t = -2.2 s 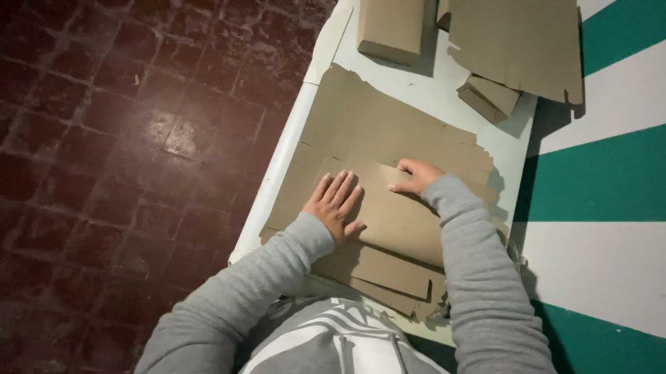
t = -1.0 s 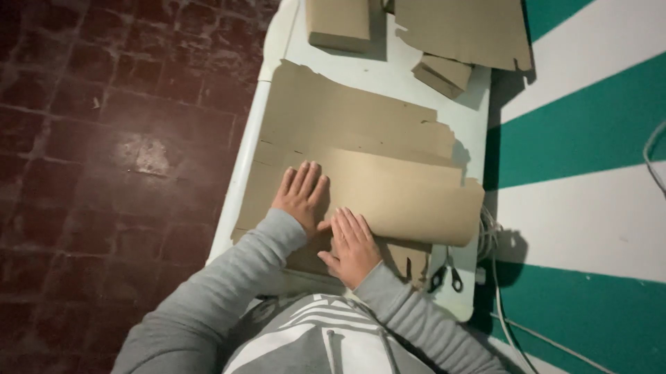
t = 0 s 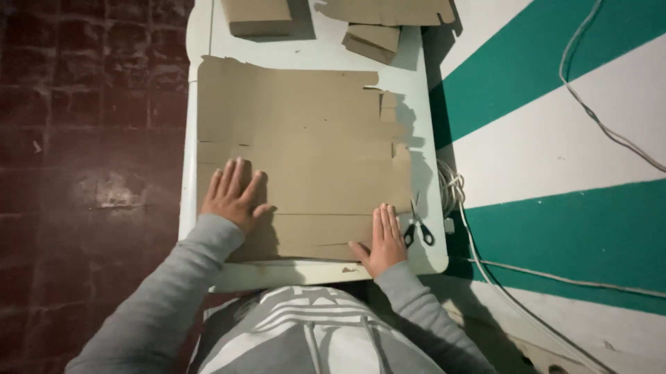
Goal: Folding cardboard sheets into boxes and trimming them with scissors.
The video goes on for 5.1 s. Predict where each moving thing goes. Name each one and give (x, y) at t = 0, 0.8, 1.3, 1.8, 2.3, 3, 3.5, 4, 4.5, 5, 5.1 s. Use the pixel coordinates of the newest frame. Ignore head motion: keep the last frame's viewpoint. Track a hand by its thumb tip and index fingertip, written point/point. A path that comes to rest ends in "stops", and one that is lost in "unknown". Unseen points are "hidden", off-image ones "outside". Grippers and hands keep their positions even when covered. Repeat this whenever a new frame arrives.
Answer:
brown cardboard box blank: (299, 166) (288, 159) (290, 158) (292, 157) (299, 163) (306, 166) (304, 170) (301, 179) (308, 177) stops
left hand: (268, 207)/(258, 170) (294, 245)/(284, 204) (286, 247)/(271, 201) (255, 245)/(220, 197) (228, 216)/(202, 185) (232, 208)/(211, 179) (241, 207)/(234, 182) (285, 208)/(273, 176) (287, 210)/(274, 177) stops
right hand: (352, 244)/(379, 209) (355, 209)/(372, 185) (321, 233)/(334, 200) (345, 232)/(372, 199) (384, 210)/(410, 180) (397, 201)/(402, 176) (384, 187)/(387, 167) (383, 189)/(384, 174) (393, 186)/(391, 181) (405, 184)/(404, 186) (407, 187)/(407, 193)

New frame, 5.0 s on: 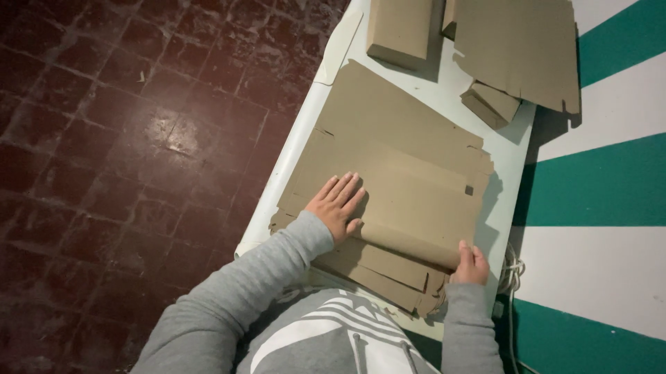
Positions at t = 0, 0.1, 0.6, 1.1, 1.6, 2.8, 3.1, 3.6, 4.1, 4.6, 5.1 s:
brown cardboard box blank: (385, 199) (385, 198) (384, 198) (383, 194) (387, 191) (382, 185) (381, 185) (377, 181) (377, 180) (374, 182) (379, 185)
left hand: (358, 220)/(361, 185) (358, 220)/(362, 187) (358, 219)/(362, 187) (358, 219)/(362, 188) (355, 226)/(359, 185) (311, 201)/(319, 172) (300, 200)/(313, 173) (346, 220)/(364, 198) (351, 226)/(365, 200) (349, 227)/(360, 200) (350, 231)/(360, 197)
right hand: (465, 243)/(463, 243) (465, 246)/(462, 251) (465, 243)/(462, 242) (462, 239)/(460, 244) (333, 266)/(361, 224) (399, 273)/(439, 256) (399, 273)/(438, 255) (338, 258)/(360, 221) (382, 267)/(423, 248) (426, 260)/(461, 247) (450, 252)/(452, 247)

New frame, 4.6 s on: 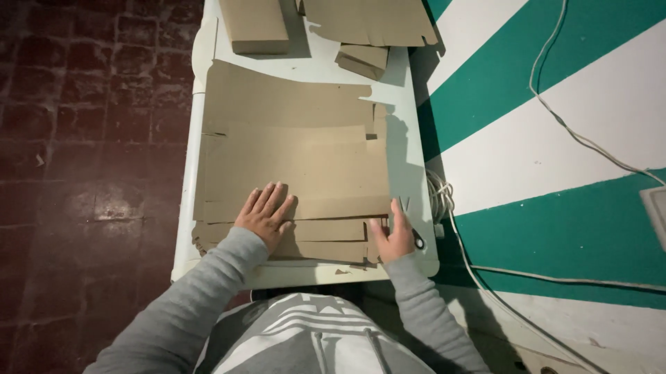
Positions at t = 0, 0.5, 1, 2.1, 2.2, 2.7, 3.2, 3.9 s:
brown cardboard box blank: (295, 172) (303, 174) (311, 137) (290, 135) (287, 128) (295, 136) (285, 165) (284, 164)
left hand: (289, 224)/(290, 195) (291, 226)/(286, 192) (277, 160)/(272, 157) (294, 217)/(287, 202) (277, 204)/(263, 182) (251, 198)/(232, 171) (256, 252)/(262, 230) (275, 234)/(274, 228)
right hand: (371, 223)/(395, 199) (393, 207)/(395, 201) (373, 190)/(373, 177) (359, 157)/(366, 150) (370, 154)/(376, 145) (359, 223)/(366, 205) (318, 164)/(318, 128) (316, 249)/(312, 225)

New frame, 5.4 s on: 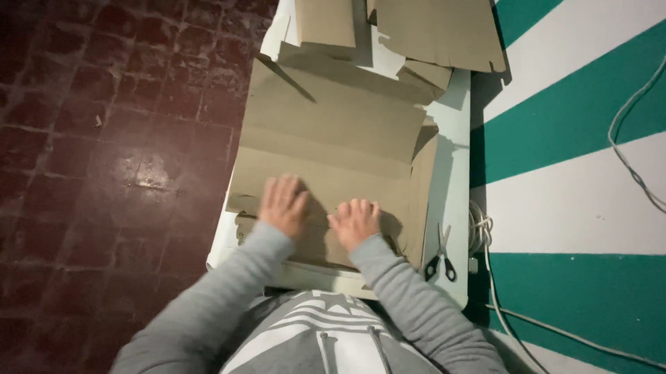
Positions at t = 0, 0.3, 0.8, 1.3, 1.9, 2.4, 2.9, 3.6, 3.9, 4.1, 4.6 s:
brown cardboard box blank: (325, 151) (323, 159) (327, 150) (315, 151) (312, 150) (308, 150) (309, 152) (301, 162) stops
left hand: (308, 215)/(303, 190) (297, 210)/(290, 181) (290, 212)/(282, 180) (339, 227)/(340, 208) (337, 224)/(335, 212) (337, 214)/(329, 212) (336, 221)/(327, 218) (320, 230)/(324, 214) (241, 216)/(234, 210) (227, 219)/(223, 215) (198, 214)/(202, 213)
right hand: (330, 219)/(344, 212) (341, 215)/(353, 208) (393, 221)/(387, 212) (382, 257)/(387, 229) (375, 248)/(383, 250) (382, 256)/(391, 231) (381, 233)/(394, 226) (343, 228)/(345, 203) (334, 227)/(344, 218) (335, 228)/(345, 219) (336, 230)/(348, 222)

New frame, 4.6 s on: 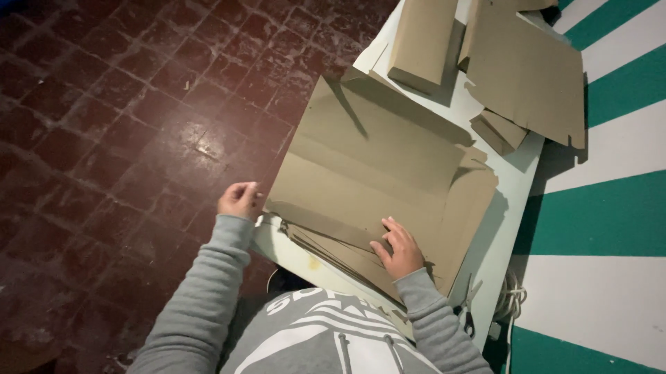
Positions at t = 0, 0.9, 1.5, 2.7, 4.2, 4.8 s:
brown cardboard box blank: (361, 171) (362, 167) (384, 162) (385, 184) (387, 176) (386, 173)
left hand: (253, 185)/(255, 186) (259, 177)/(261, 176) (289, 184)/(270, 169) (353, 212)/(339, 171) (327, 230)/(326, 219) (343, 226)/(327, 203)
right hand: (373, 244)/(387, 241) (399, 260)/(398, 247) (394, 253)/(396, 247) (421, 231)/(451, 211) (372, 253)/(372, 234) (357, 231)/(381, 221)

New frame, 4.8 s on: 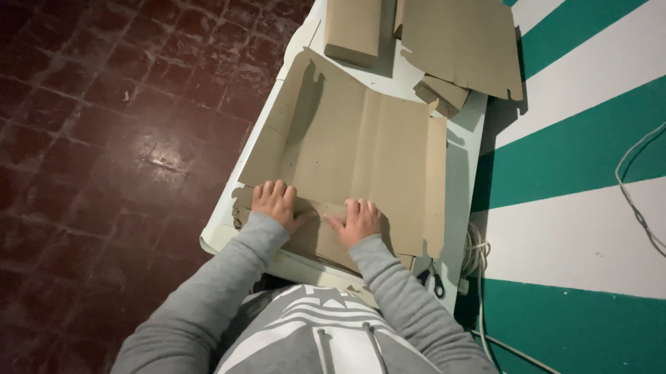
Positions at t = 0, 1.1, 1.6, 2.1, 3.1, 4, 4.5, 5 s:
brown cardboard box blank: (343, 156) (344, 151) (341, 150) (337, 149) (331, 157) (333, 149) stops
left hand: (309, 216)/(290, 197) (328, 200)/(320, 198) (323, 220)/(316, 203) (335, 222)/(342, 215) (333, 255)/(332, 232) (350, 227)/(339, 203) (338, 220)/(333, 201) (339, 212)/(332, 207)
right hand: (326, 219)/(347, 205) (352, 251)/(357, 221) (341, 221)/(358, 222) (347, 224)/(364, 229) (380, 260)/(381, 242) (363, 232)/(386, 226) (393, 241)/(405, 243) (388, 254)/(391, 247)

